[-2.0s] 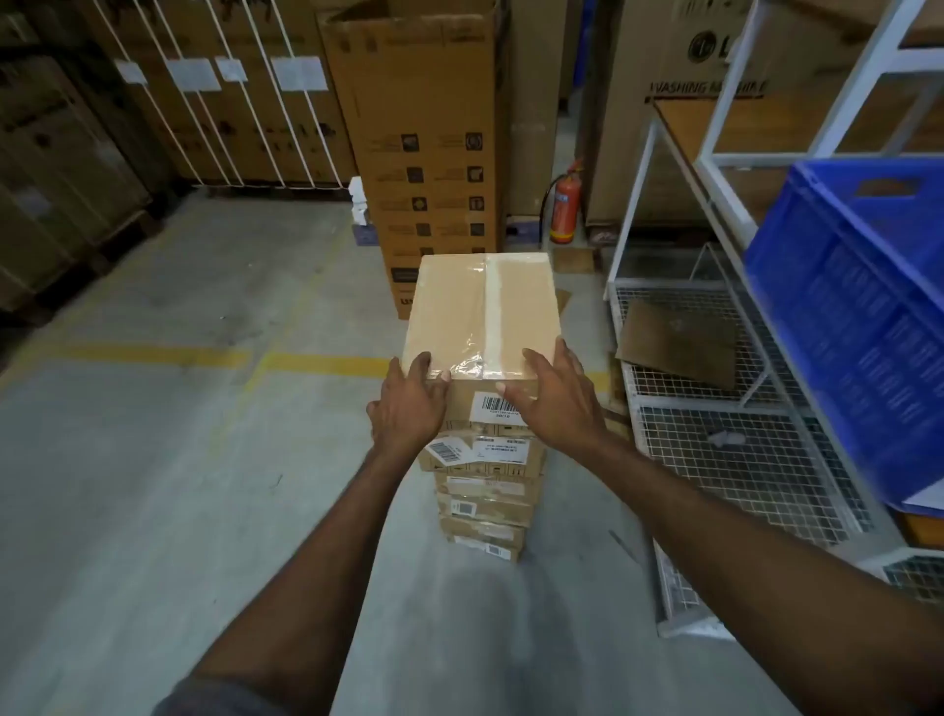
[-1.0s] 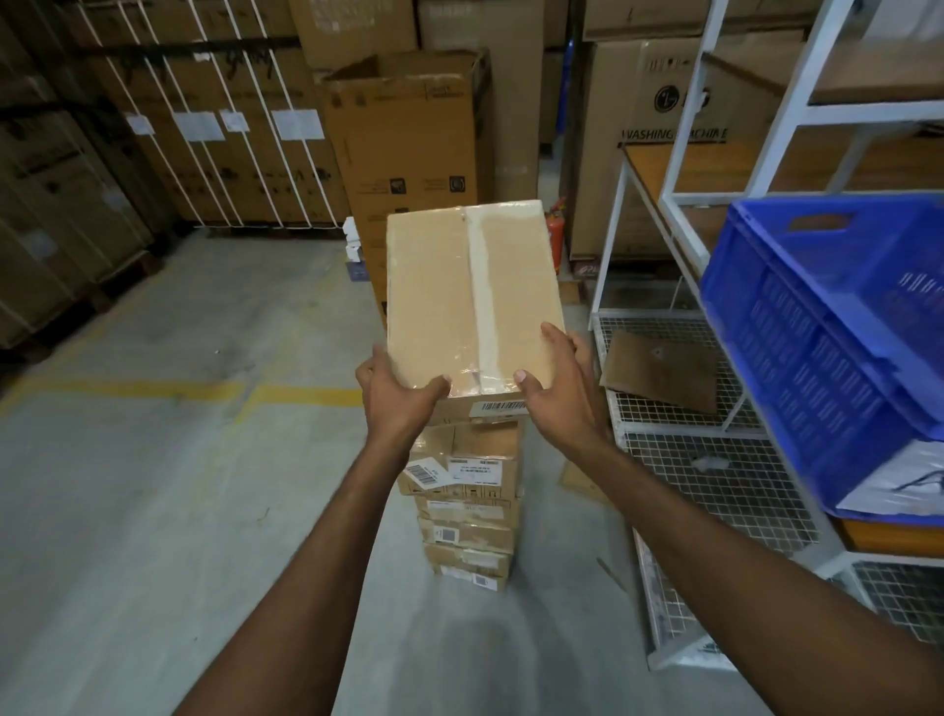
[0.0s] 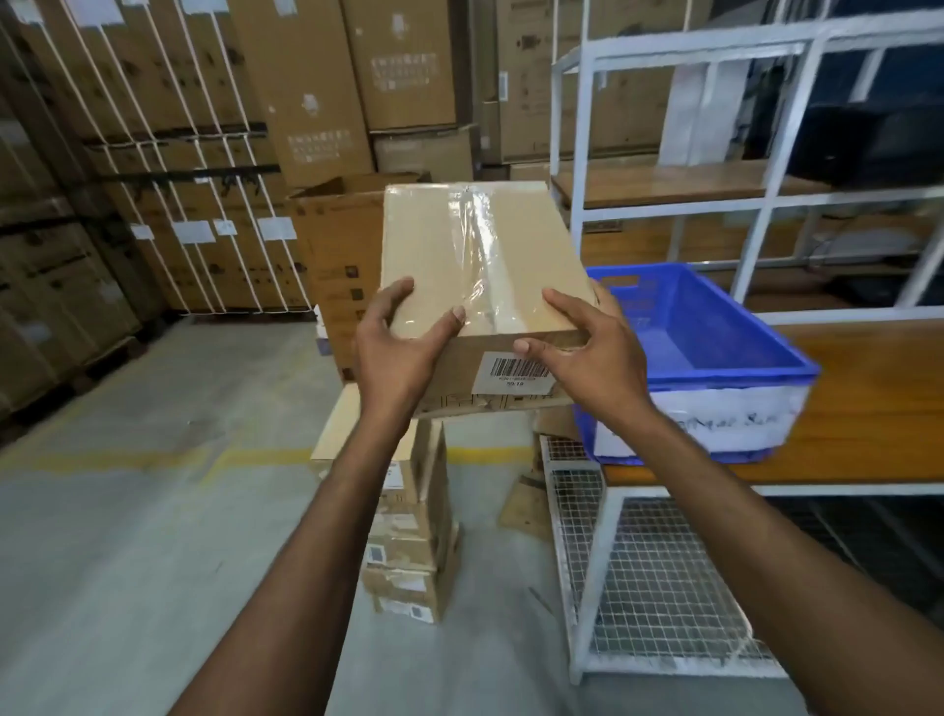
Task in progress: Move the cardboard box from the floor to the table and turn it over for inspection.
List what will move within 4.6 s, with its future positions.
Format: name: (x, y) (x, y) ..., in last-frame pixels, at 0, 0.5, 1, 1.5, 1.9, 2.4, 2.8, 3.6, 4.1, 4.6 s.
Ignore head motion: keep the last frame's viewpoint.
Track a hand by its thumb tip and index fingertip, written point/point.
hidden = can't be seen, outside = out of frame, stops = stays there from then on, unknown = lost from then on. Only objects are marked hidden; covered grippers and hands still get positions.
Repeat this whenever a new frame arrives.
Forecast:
taped cardboard box with a torn hole: (484, 288) (777, 255) outside outside outside (907, 356) (880, 355) (879, 351) (915, 335) (918, 332)
left hand: (459, 309)/(413, 279) (744, 295)/(685, 258) outside outside outside (906, 362)/(847, 341) (889, 343)/(819, 331) (874, 352)/(820, 319) (924, 365)/(836, 321) outside/(901, 239)
right hand: (514, 340)/(547, 284) (862, 301)/(849, 261) outside outside outside outside (914, 354)/(901, 340) (905, 358)/(914, 327) (940, 396)/outside outside

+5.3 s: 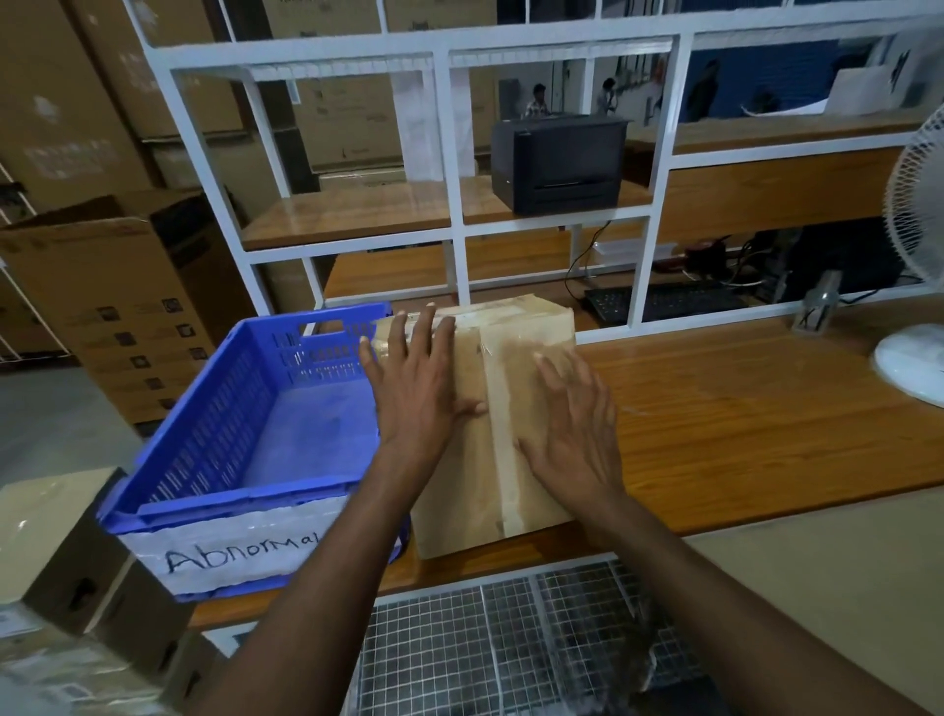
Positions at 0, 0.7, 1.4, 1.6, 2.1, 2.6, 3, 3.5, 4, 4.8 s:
taped cardboard box with a torn hole: (484, 424) (487, 423) (499, 377) (506, 402) (504, 449) (503, 449) (504, 449) (483, 435) (501, 439) (500, 437)
left hand: (493, 401)/(445, 315) (498, 414)/(466, 373) (480, 374)/(420, 315) (488, 443)/(415, 344) (481, 519)/(453, 461) (523, 525)/(484, 446) (509, 513)/(427, 443) (537, 449)/(492, 372) (521, 485)/(477, 382) (489, 399)/(479, 385)
right hand: (515, 442)/(544, 354) (496, 433)/(506, 362) (533, 368)/(571, 321) (540, 435)/(598, 345) (552, 537)/(581, 446) (499, 516)/(509, 444) (493, 523)/(513, 453) (516, 484)/(545, 419) (531, 484)/(527, 393) (493, 472)/(497, 383)

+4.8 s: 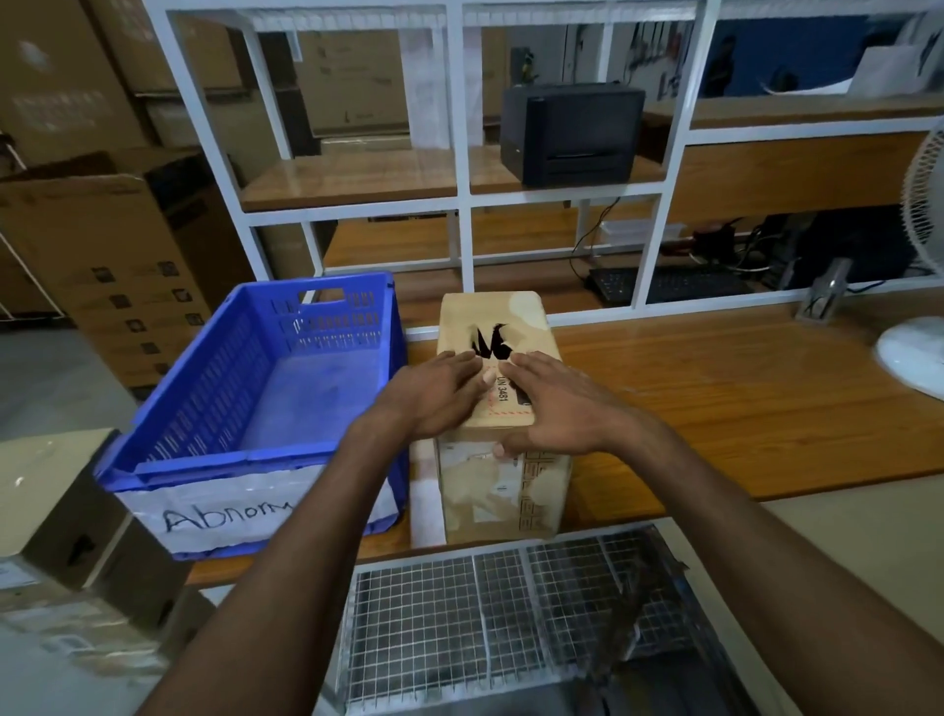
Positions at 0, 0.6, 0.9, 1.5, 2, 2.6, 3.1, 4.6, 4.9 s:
taped cardboard box with a torn hole: (501, 410) (501, 409) (504, 372) (507, 390) (517, 415) (504, 409) (524, 408) (495, 402) (496, 407)
left hand: (492, 372)/(481, 359) (479, 359)/(443, 329) (477, 364)/(445, 329) (496, 410)/(435, 360) (509, 396)/(467, 296) (494, 416)/(481, 322) (481, 332)/(471, 308) (517, 411)/(475, 365) (495, 409)/(455, 369)
right hand: (493, 445)/(500, 357) (510, 362)/(511, 341) (523, 374)/(530, 334) (525, 445)/(560, 370) (535, 408)/(556, 295) (518, 414)/(506, 325) (494, 364)/(540, 329) (504, 452)/(514, 362) (515, 450)/(512, 363)

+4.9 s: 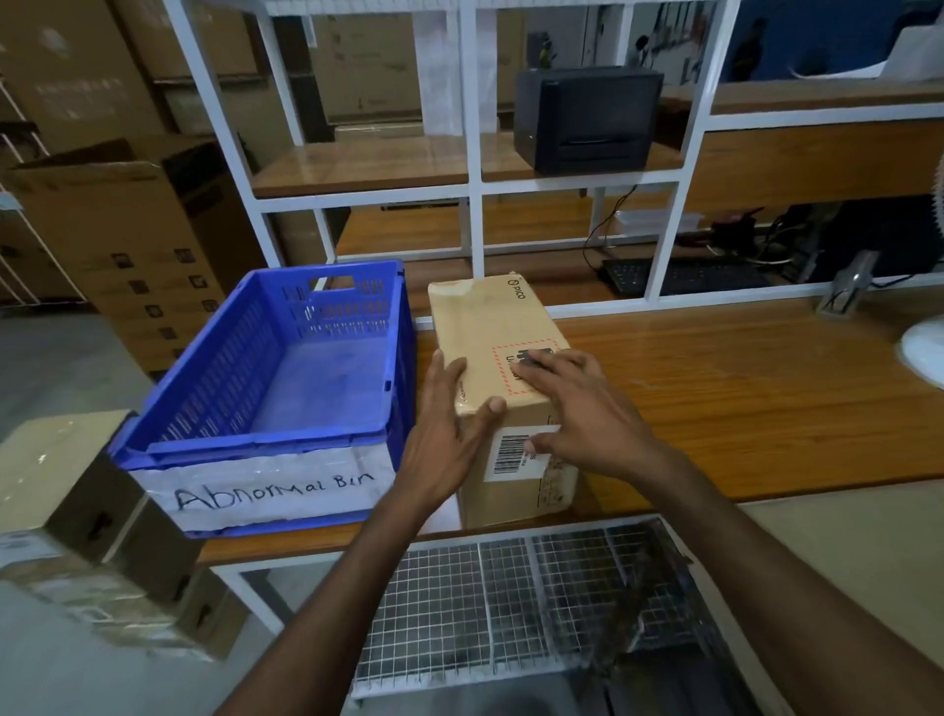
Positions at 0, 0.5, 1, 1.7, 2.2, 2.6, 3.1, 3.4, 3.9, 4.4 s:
taped cardboard box with a torn hole: (501, 396) (519, 393) (537, 423) (512, 395) (511, 378) (502, 369) (544, 338) (521, 276) (330, 158) (209, 147)
left hand: (500, 397)/(462, 357) (487, 400)/(459, 370) (520, 288)/(493, 269) (512, 384)/(411, 343) (580, 438)/(488, 387) (557, 421)/(464, 385) (527, 358)/(428, 292) (475, 317)/(378, 253) (329, 258)/(238, 212) (218, 238)/(118, 189)
right hand: (521, 439)/(519, 351) (536, 364)/(560, 307) (555, 302)/(570, 286) (569, 317)/(561, 290) (576, 314)/(608, 294) (576, 291)/(559, 290) (579, 309)/(651, 248) (553, 294)/(657, 197) (414, 242)/(448, 111) (329, 248)/(316, 106)

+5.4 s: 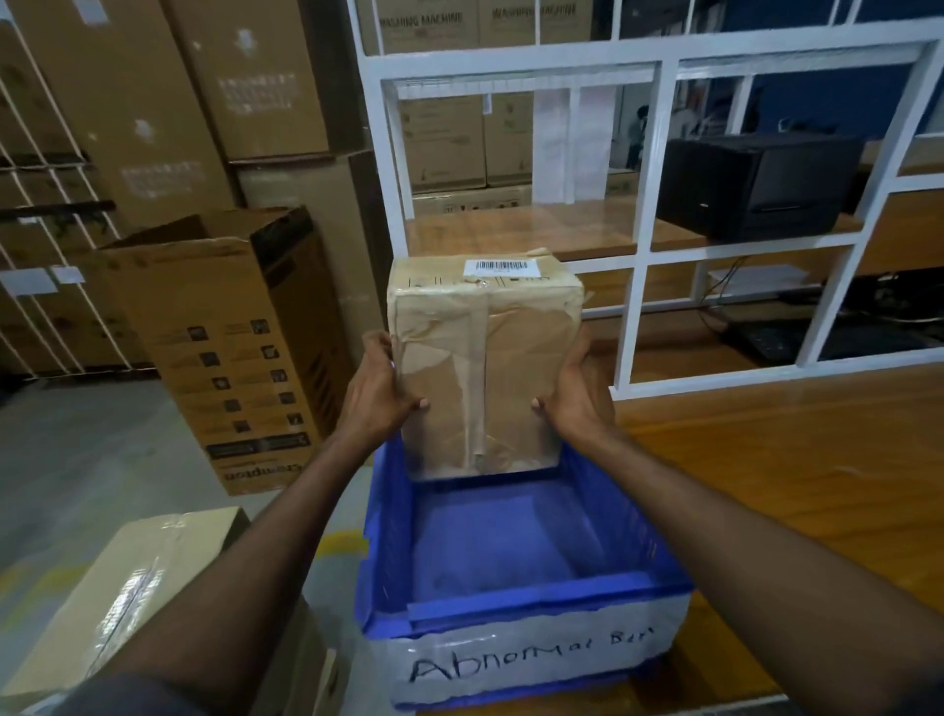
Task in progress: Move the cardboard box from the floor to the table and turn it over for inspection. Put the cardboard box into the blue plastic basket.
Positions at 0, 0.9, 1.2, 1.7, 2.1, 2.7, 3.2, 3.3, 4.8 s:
taped cardboard box with a torn hole: (482, 366) (477, 382) (475, 388) (475, 390) (475, 388) (481, 389) (486, 384) (485, 384) (513, 348)
left hand: (430, 399)/(392, 342) (426, 415)/(386, 364) (423, 419)/(385, 369) (420, 416)/(390, 369) (412, 416)/(393, 351) (425, 420)/(402, 366) (419, 411)/(394, 376) (414, 415)/(393, 378) (33, 563)/(35, 552)
right hand: (532, 401)/(585, 326) (522, 404)/(559, 348) (517, 413)/(557, 351) (513, 427)/(551, 378) (510, 426)/(546, 376) (507, 425)/(548, 380) (493, 419)/(555, 370) (484, 424)/(544, 374) (99, 583)/(101, 556)

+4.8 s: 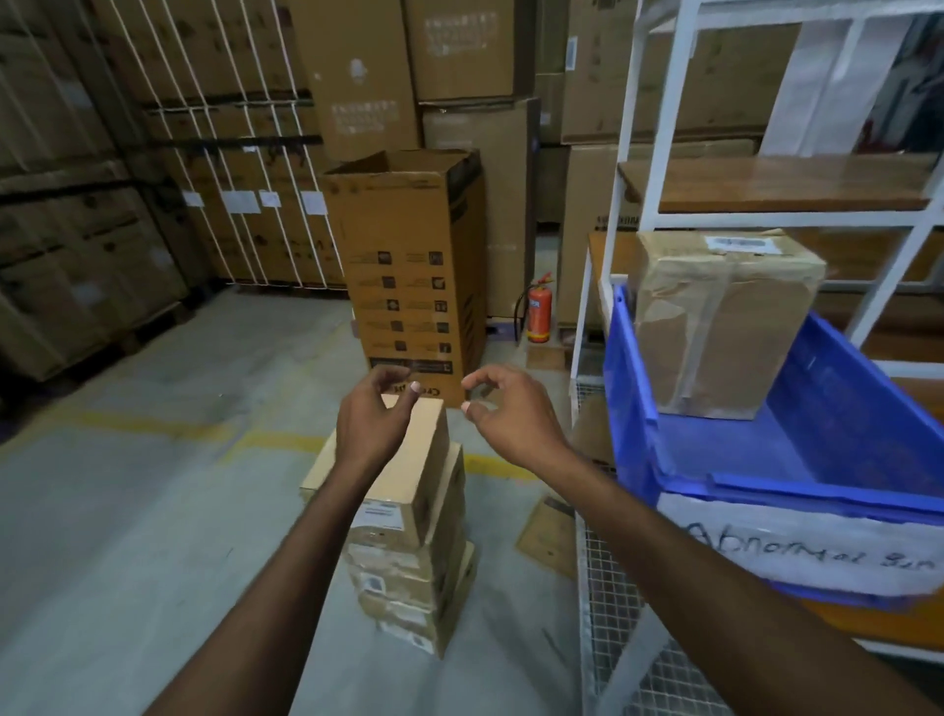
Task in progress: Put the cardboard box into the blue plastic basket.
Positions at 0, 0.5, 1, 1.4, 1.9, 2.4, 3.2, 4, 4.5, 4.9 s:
taped cardboard box with two white labels: (383, 472) (383, 472) (376, 454) (384, 459) (387, 456) (394, 411) (587, 345) outside outside outside
left hand: (414, 380)/(407, 375) (335, 415)/(330, 406) (325, 454)/(305, 432) (339, 473)/(318, 456) (345, 472)/(328, 451) (360, 466)/(334, 424) (559, 497)/(511, 393) outside outside outside
right hand: (465, 403)/(465, 384) (401, 445)/(405, 426) (373, 466)/(395, 440) (372, 492)/(404, 464) (379, 492)/(406, 449) (401, 455)/(423, 405) (680, 491)/(745, 384) outside outside outside

